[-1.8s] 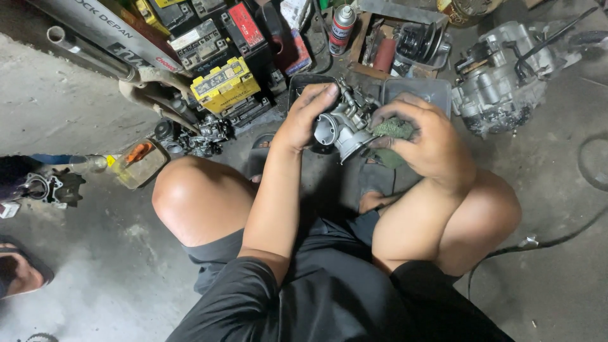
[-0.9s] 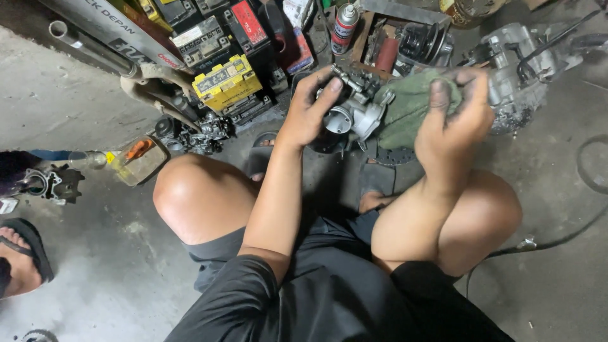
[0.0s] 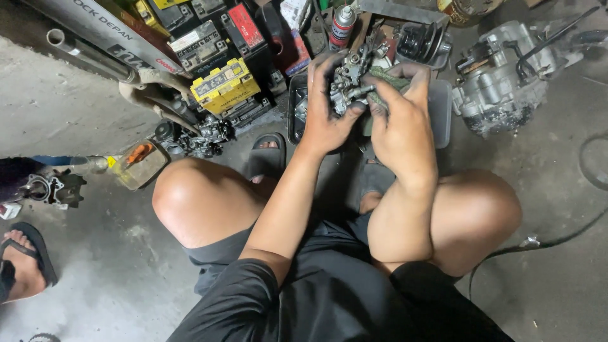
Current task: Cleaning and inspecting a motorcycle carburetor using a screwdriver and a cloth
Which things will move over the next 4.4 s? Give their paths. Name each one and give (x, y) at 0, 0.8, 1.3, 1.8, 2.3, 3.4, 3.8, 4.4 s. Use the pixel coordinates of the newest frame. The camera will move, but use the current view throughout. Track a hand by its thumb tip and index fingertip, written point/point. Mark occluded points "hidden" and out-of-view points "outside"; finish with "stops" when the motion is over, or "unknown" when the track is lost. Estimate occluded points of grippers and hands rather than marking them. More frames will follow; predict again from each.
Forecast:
silver metal carburetor: (350, 84) (351, 81) (356, 81) (350, 80) (358, 89) (376, 75) (350, 77) (327, 77)
green cloth rag: (383, 90) (413, 105) (392, 102) (388, 115) (387, 126) (387, 126) (379, 127) (392, 100)
left hand: (369, 106)/(341, 56) (340, 106)/(328, 54) (323, 101)/(331, 55) (307, 63)/(357, 69) (328, 67)/(352, 81) (377, 113)/(346, 44) (361, 101)/(341, 65) (292, 61)/(337, 57)
right hand: (376, 109)/(365, 80) (449, 81)/(440, 71) (416, 71)/(416, 56) (400, 75)/(403, 54) (371, 100)/(389, 68) (397, 73)/(412, 56) (383, 88)/(395, 56) (410, 81)/(434, 58)

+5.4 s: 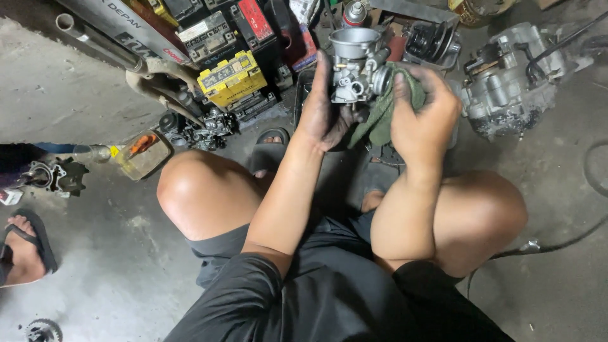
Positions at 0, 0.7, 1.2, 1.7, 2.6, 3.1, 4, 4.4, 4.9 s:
silver metal carburetor: (357, 68) (375, 64) (400, 64) (411, 82) (417, 91) (381, 79) (372, 76) (335, 59) (341, 63)
green cloth rag: (385, 109) (390, 113) (390, 123) (372, 151) (382, 159) (375, 146) (373, 139) (397, 113) (395, 112)
left hand: (319, 56)/(364, 60) (324, 62)/(368, 62) (340, 73)/(362, 65) (387, 128)/(370, 54) (402, 147)/(388, 51) (393, 111)/(352, 42) (380, 103)/(344, 48) (349, 80)/(309, 39) (356, 83)/(318, 41)
right hand: (399, 82)/(406, 73) (405, 87)/(412, 64) (438, 80)/(429, 63) (431, 84)/(414, 64) (394, 108)/(398, 87) (379, 101)/(382, 72) (383, 96)/(388, 67) (412, 89)/(413, 69) (416, 89)/(416, 74)

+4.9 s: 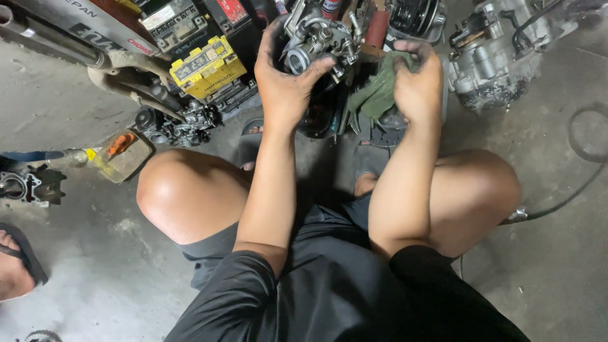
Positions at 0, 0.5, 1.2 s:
green cloth rag: (380, 90) (421, 79) hidden
right hand: (400, 63)/(399, 48) (457, 55)/(464, 37) (373, 68)/(374, 58)

